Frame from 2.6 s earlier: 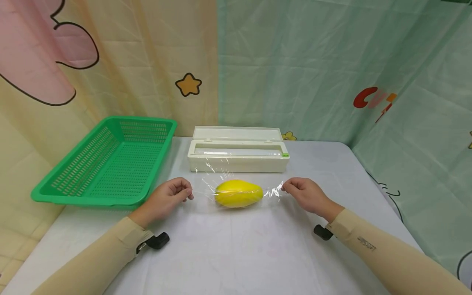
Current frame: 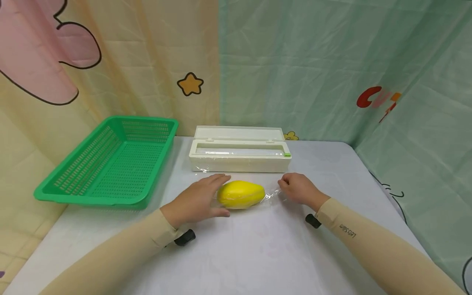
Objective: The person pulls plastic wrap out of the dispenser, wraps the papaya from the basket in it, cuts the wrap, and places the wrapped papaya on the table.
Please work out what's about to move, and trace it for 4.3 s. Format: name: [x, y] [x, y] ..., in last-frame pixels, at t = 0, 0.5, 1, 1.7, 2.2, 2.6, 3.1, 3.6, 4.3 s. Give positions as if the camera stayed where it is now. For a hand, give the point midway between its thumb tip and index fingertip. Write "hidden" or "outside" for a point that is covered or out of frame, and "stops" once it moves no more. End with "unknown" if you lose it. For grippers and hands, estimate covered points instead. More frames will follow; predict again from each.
yellow papaya: [241, 194] [240, 193] [240, 191] [239, 190] [239, 188] [239, 186] [239, 185] [237, 183] [237, 178]
clear plastic wrap sheet: [243, 190] [242, 189] [241, 188] [239, 186] [239, 184] [239, 183] [239, 182] [237, 179] [237, 175]
left hand: [227, 194] [230, 191] [229, 189] [229, 184] [225, 179] [226, 189] [225, 183] [225, 180] [223, 178]
right hand: [280, 187] [281, 185] [270, 193] [254, 192] [252, 189] [253, 188] [254, 186] [248, 187] [247, 179]

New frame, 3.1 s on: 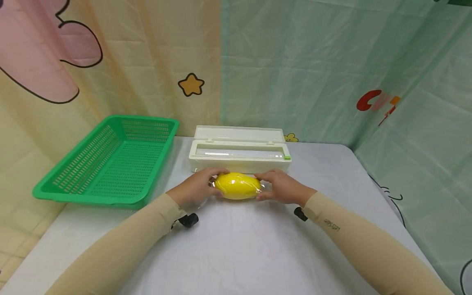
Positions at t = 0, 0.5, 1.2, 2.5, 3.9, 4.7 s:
yellow papaya: [238, 186] [237, 184] [237, 179] stops
right hand: [253, 187] [248, 188] [247, 180] stops

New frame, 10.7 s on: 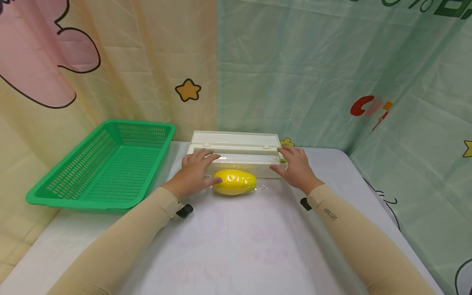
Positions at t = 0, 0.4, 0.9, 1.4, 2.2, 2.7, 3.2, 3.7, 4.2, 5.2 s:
left hand: [219, 169] [217, 163] [225, 159] [245, 158] [281, 161] [283, 159] [282, 161] [280, 162] stops

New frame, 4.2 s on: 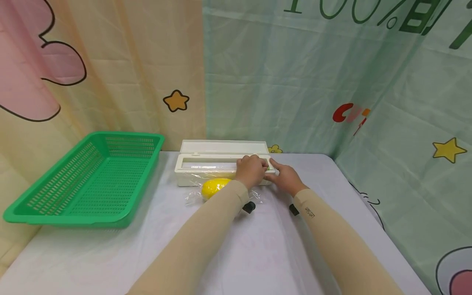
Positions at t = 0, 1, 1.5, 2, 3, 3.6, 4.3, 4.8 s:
small green slide cutter: [265, 169] [265, 169] [265, 169] [265, 169] [262, 169] [256, 169] [245, 169] [232, 169]
left hand: [267, 168] [265, 168] [265, 169] [264, 169] [261, 170] [255, 170] [245, 169] [229, 170]

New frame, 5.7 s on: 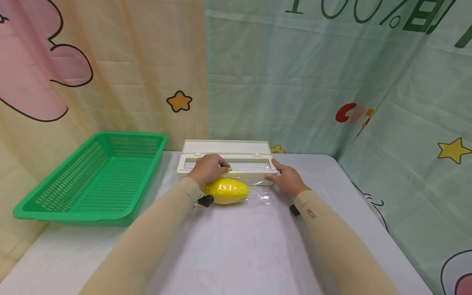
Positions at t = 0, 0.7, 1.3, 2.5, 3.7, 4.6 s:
small green slide cutter: [229, 169] [200, 169] [184, 168] [181, 167] hidden hidden
left hand: [227, 170] [198, 170] [181, 168] stops

